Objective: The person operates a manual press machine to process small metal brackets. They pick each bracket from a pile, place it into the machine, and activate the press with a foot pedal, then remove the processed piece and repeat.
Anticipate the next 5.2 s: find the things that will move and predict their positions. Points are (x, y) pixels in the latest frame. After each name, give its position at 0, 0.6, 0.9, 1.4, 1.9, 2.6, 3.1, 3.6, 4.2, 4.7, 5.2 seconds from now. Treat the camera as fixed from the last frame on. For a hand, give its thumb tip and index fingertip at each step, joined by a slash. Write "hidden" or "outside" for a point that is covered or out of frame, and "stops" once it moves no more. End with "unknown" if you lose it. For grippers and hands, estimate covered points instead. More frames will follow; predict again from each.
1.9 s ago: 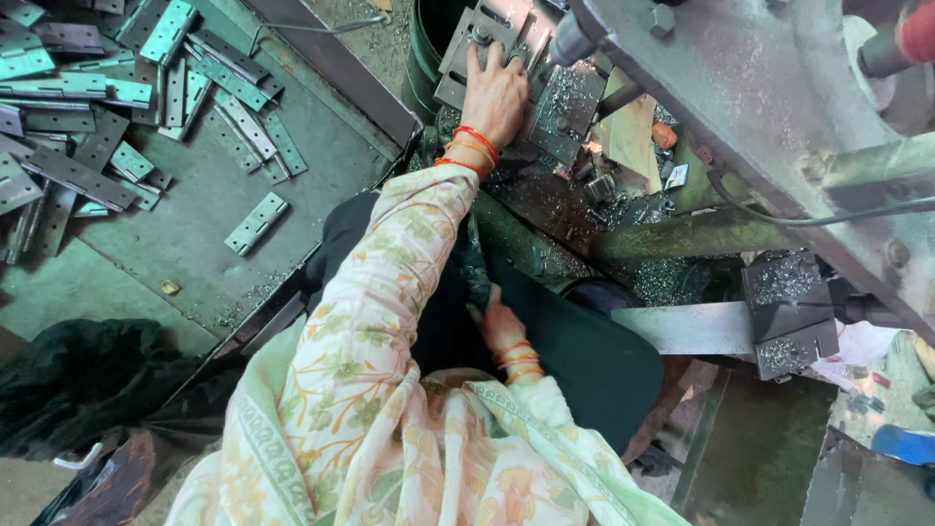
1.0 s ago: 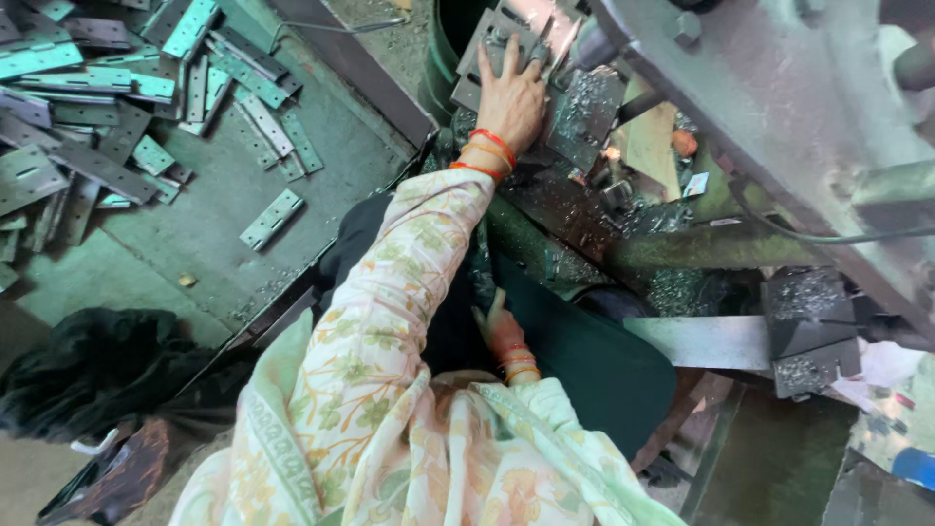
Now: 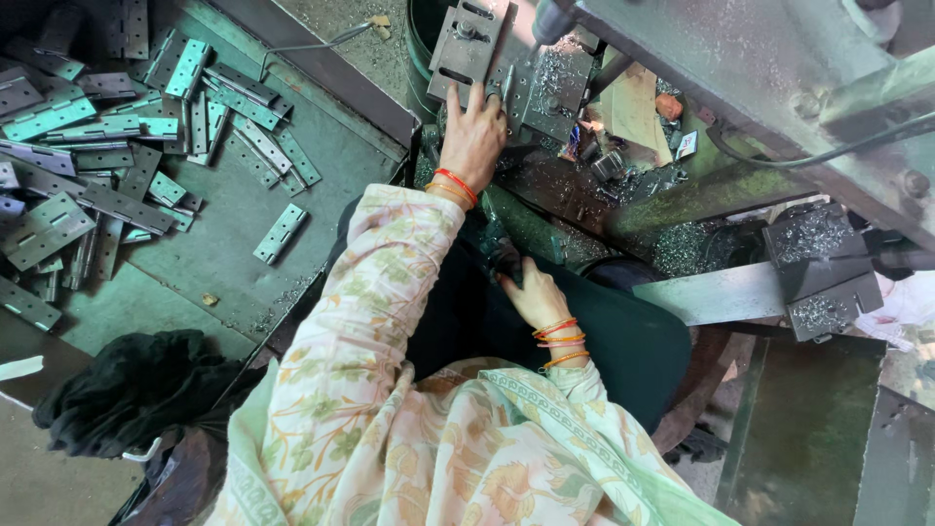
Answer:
press lever with black wrapped grip: (501, 254) (499, 255) (499, 255) (495, 246) (479, 263) (480, 265) (481, 268) (491, 264) stops
steel hinge with holes: (505, 96) (555, 123) (519, 94) (503, 81) (499, 76) (509, 60) (513, 49) (517, 41) (444, 69) hidden hidden
steel hinge with holes: (279, 234) (279, 234) (279, 234) (279, 234) (279, 234) (279, 234) (279, 234) (279, 234) (279, 234) (267, 226) (284, 208)
left hand: (493, 132)/(492, 118) (526, 119)/(516, 108) (484, 78)/(476, 43) (492, 115)/(488, 108) (491, 117)/(490, 107) (494, 94)/(491, 83) (496, 78)/(493, 71) (507, 78)/(501, 72) (443, 100)/(442, 77) (280, 238)/(268, 217) (296, 212)/(267, 187)
right hand: (500, 276)/(522, 269) (562, 162)/(580, 146) (544, 131)/(550, 117) (503, 253)/(525, 228) (478, 296)/(501, 264) (477, 295)/(502, 260) (474, 297)/(496, 265) (491, 297)/(513, 261) (491, 278)/(511, 249) (486, 271)/(506, 243) (488, 273)/(507, 242)

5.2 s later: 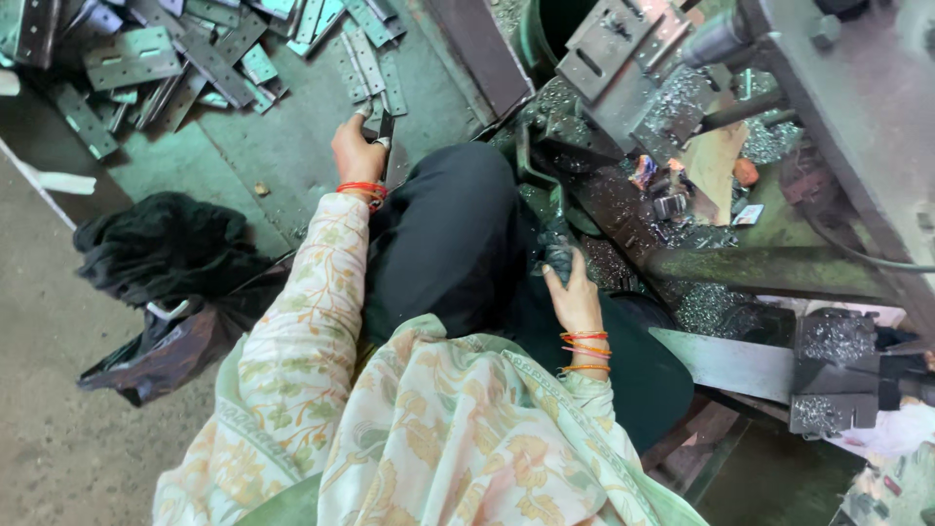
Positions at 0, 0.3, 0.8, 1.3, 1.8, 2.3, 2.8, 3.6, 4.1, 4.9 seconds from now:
press lever with black wrapped grip: (557, 251) (557, 253) (555, 253) (527, 263) (542, 258) (538, 263) (531, 258) (525, 262) (552, 261) (554, 259)
steel hinge with holes: (380, 131) (547, 60) (640, 76) (646, 76) (645, 73) (652, 71) (665, 53) (666, 50) (640, 87) (628, 122)
left hand: (384, 140)/(367, 106) (550, 85)/(551, 47) (611, 116)/(609, 100) (620, 113)/(614, 104) (618, 101)/(618, 95) (623, 99)/(620, 94) (634, 87)/(633, 79) (643, 77)/(636, 75) (608, 122)/(605, 116) (612, 136)/(620, 118)
right hand: (547, 266)/(573, 245) (545, 269)/(573, 248) (543, 269)/(569, 246) (515, 281)/(547, 262) (534, 290)/(561, 266) (530, 291)/(563, 266) (512, 288)/(539, 271) (507, 289)/(536, 270) (543, 275)/(569, 256) (580, 252)/(590, 239)

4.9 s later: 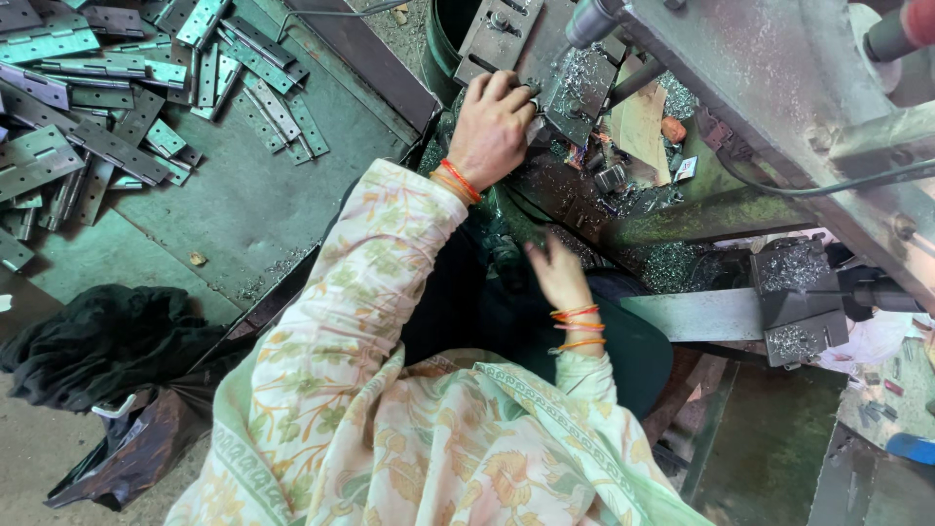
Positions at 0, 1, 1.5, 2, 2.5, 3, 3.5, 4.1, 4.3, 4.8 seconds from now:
press lever with black wrapped grip: (505, 259) (505, 259) (482, 258) (497, 259) (497, 257) (479, 265) (482, 265) (495, 255) stops
steel hinge with holes: (532, 111) (534, 79) (536, 70) (541, 56) (549, 44) (546, 46) (549, 38) hidden hidden hidden
steel hinge with holes: (267, 114) (267, 114) (267, 114) (267, 114) (267, 114) (267, 114) (267, 114) (267, 114) (250, 113) (241, 157)
steel hinge with holes: (304, 131) (304, 131) (304, 131) (304, 131) (304, 131) (304, 131) (304, 131) (304, 131) (284, 120) (334, 158)
left hand: (524, 126)/(527, 107) (518, 115)/(515, 104) (522, 110)/(519, 97) (525, 86)/(523, 77) (529, 76)/(527, 71) (532, 89)/(528, 71) (539, 66)/(537, 52) (422, 64)/(414, 39) (312, 134)/(304, 119) (290, 211)/(282, 209)
right hand: (528, 244)/(536, 229) (520, 218)/(539, 193) (476, 279)/(501, 259) (495, 290)/(515, 251) (493, 287)/(517, 252) (474, 292)/(498, 263) (475, 290)/(499, 261) (489, 273)/(510, 244) stops

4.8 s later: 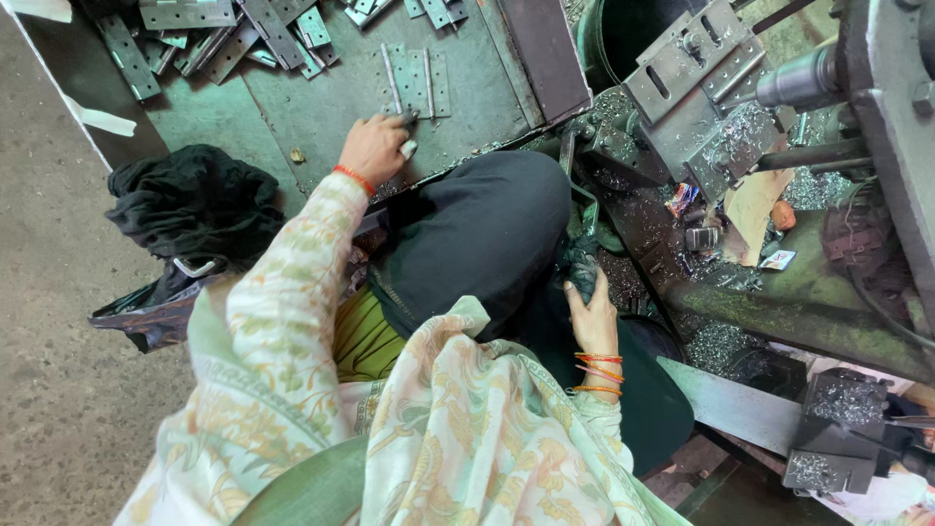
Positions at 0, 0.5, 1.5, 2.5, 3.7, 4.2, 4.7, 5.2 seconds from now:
press lever with black wrapped grip: (580, 269) (581, 266) (585, 268) (582, 252) (562, 254) (563, 254) (542, 250) (547, 258)
steel hinge with holes: (392, 80) (386, 82) (421, 106) (693, 117) (702, 110) (709, 103) (719, 88) (722, 97)
left hand: (409, 148)/(402, 143) (396, 108)/(387, 78) (420, 115)/(413, 68) (652, 152)/(652, 129) (674, 120)/(680, 108) (670, 112)/(693, 94) (680, 109)/(697, 87) (690, 115)/(704, 94)
right hand: (568, 284)/(596, 267) (569, 282)/(597, 266) (568, 282)/(597, 264) (557, 283)/(591, 263) (537, 288)/(572, 267) (534, 290)/(571, 270) (516, 278)/(551, 263) (518, 291)/(557, 271)

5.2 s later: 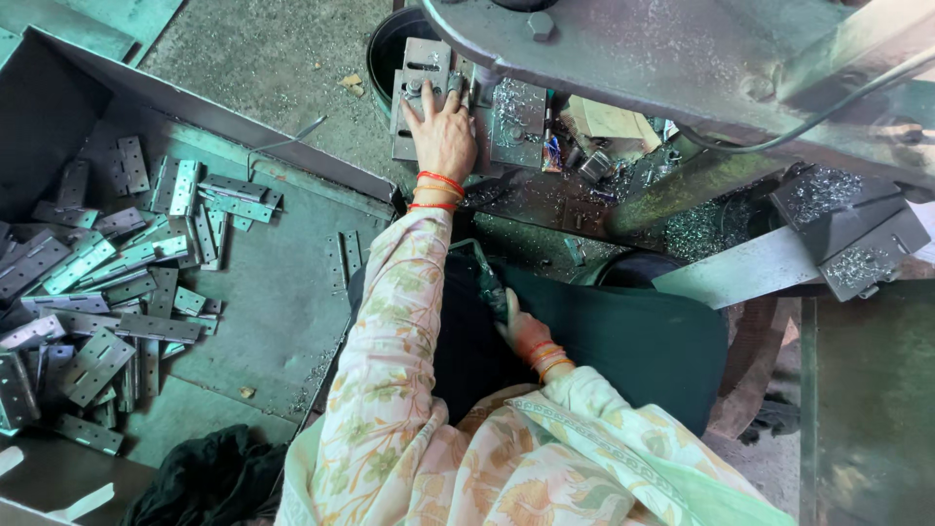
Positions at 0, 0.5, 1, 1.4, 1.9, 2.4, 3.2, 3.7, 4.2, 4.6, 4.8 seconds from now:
press lever with black wrapped grip: (492, 289) (493, 277) (501, 272) (506, 270) (510, 273) (510, 273) (498, 284) (503, 277) (494, 297) (497, 298) (491, 292)
steel hinge with holes: (472, 96) (473, 85) (470, 141) (466, 142) (521, 134) (474, 142) (468, 118) (469, 104) (464, 101) (470, 91) (461, 83)
left hand: (468, 123)/(465, 101) (473, 123)/(467, 103) (471, 176)/(462, 154) (471, 159)/(470, 139) (484, 136)/(474, 115) (483, 171)/(467, 147) (468, 143)/(461, 137) (466, 135)/(462, 129) (460, 130)/(456, 112) (464, 118)/(461, 109) (463, 122)/(458, 112)
right hand: (498, 328)/(514, 287) (504, 314)/(518, 276) (507, 298)/(520, 261) (515, 272)/(525, 250) (539, 150)/(547, 137) (493, 187)/(488, 155) (506, 319)/(524, 288) (517, 310)/(530, 275) (499, 323)/(518, 288) (503, 328)/(520, 297) (492, 323)/(512, 307)

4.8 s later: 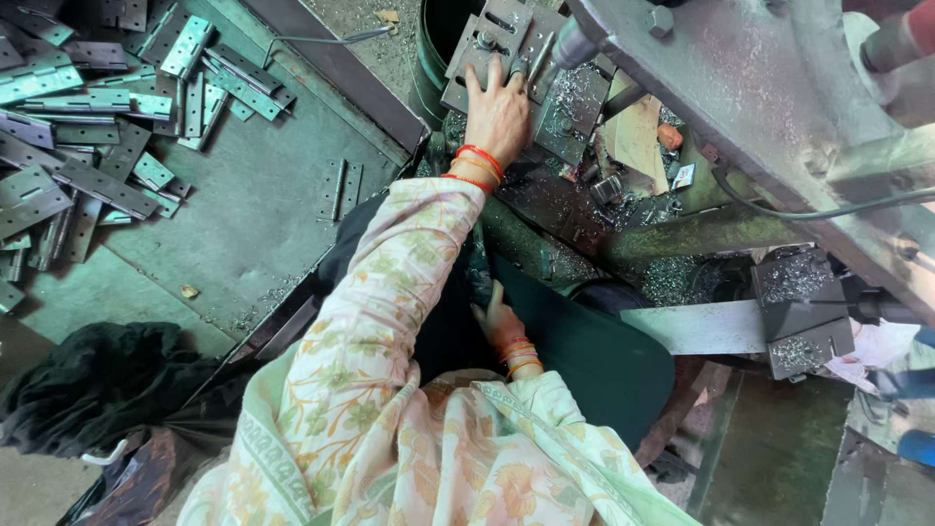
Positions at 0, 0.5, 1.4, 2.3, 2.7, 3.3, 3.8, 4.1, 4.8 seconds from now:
press lever with black wrapped grip: (478, 278) (481, 283) (481, 280) (498, 278) (501, 278) (505, 269) (505, 268) (502, 269) (482, 281)
steel hinge with holes: (339, 191) (339, 191) (339, 191) (348, 184) (346, 182) (502, 114) (515, 117) (526, 97) (525, 89)
left hand: (523, 106)/(520, 95) (518, 106)/(515, 97) (525, 107)/(520, 95) (341, 204)/(325, 175) (338, 191)/(315, 156) (489, 114)/(488, 75) (517, 149)/(510, 127) (518, 131)/(511, 122) (511, 118)/(510, 110)
right hand: (468, 307)/(490, 299) (476, 315)/(498, 298) (473, 309)/(496, 286) (496, 290)/(519, 267) (497, 290)/(518, 268) (500, 294)/(521, 273) (502, 293)/(525, 269) (500, 298)/(523, 272) (476, 303)/(501, 284)

